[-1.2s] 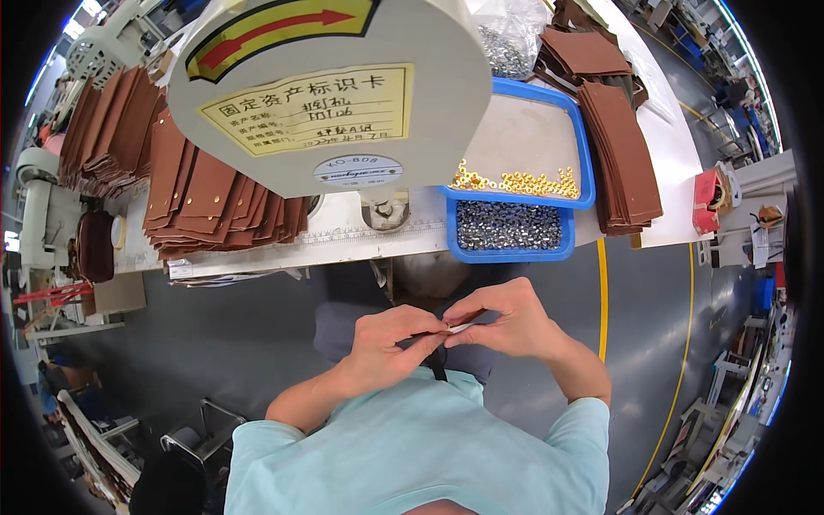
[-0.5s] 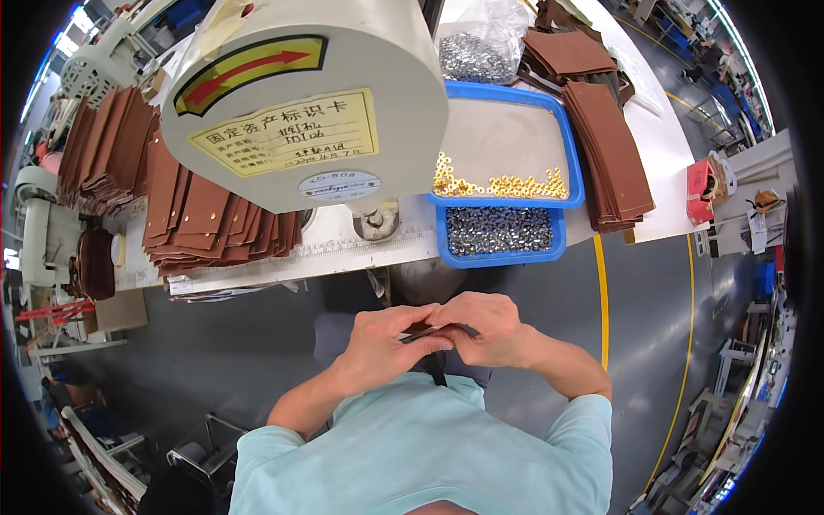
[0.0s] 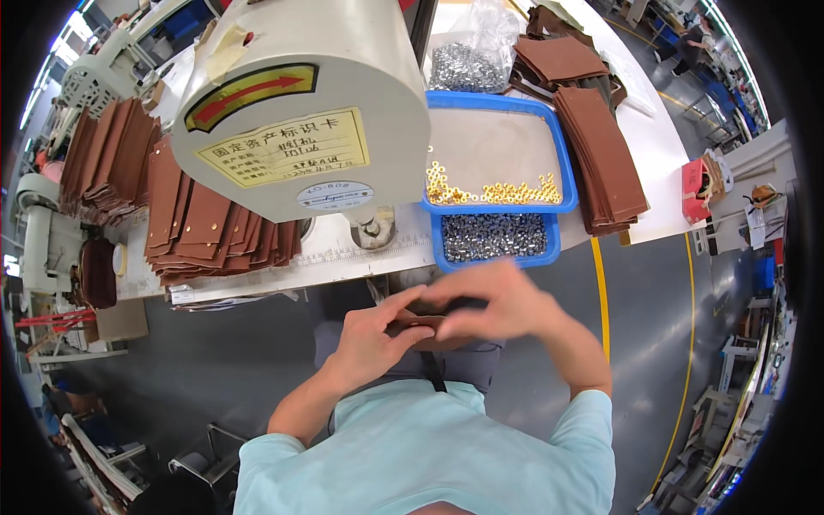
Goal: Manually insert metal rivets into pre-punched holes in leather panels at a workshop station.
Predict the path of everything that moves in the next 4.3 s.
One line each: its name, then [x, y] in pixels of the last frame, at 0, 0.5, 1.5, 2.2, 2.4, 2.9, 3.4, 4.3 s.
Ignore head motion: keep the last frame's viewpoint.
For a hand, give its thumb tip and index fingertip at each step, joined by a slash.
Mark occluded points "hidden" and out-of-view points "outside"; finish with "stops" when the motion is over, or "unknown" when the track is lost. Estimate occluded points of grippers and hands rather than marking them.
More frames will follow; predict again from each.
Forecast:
brown leather panel with white backing: [431, 328] [412, 317] [424, 325] [436, 311] [436, 313] [425, 316] stops
small gold rivet: hidden hidden [429, 297] [428, 329] [430, 333] [435, 337] [434, 343] hidden
small silver rivet cap: hidden hidden hidden hidden hidden [443, 323] [438, 339] [430, 332]
left hand: [424, 329]/[425, 291] [390, 313]/[402, 291] [423, 313]/[429, 296] [417, 333]/[418, 333] [415, 338]/[417, 337] [419, 344]/[421, 344] [419, 349]/[422, 346] [411, 343]/[417, 333]
right hand: [447, 299]/[436, 275] [459, 192]/[462, 189] [432, 305]/[431, 293] [472, 241]/[471, 237] [474, 239]/[475, 236] [449, 317]/[440, 313] [445, 342]/[440, 338] [440, 336]/[432, 330]

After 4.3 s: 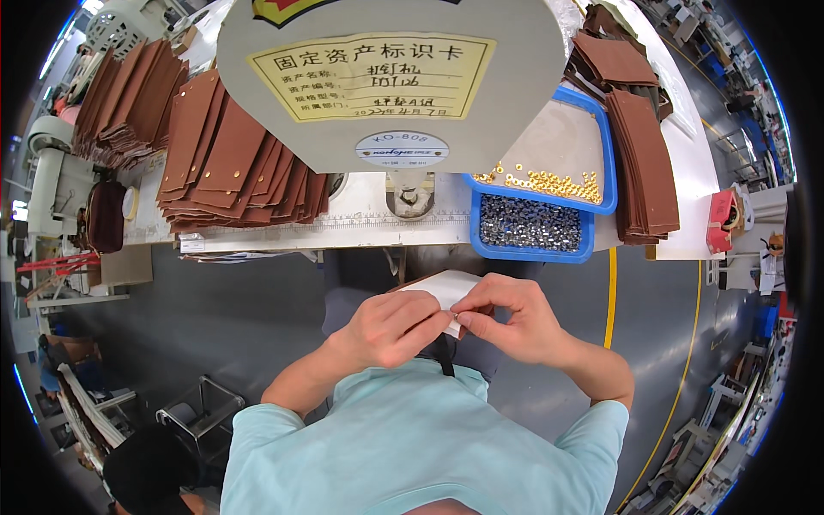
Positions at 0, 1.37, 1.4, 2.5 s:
brown leather panel with white backing: [445, 297] [458, 311] stops

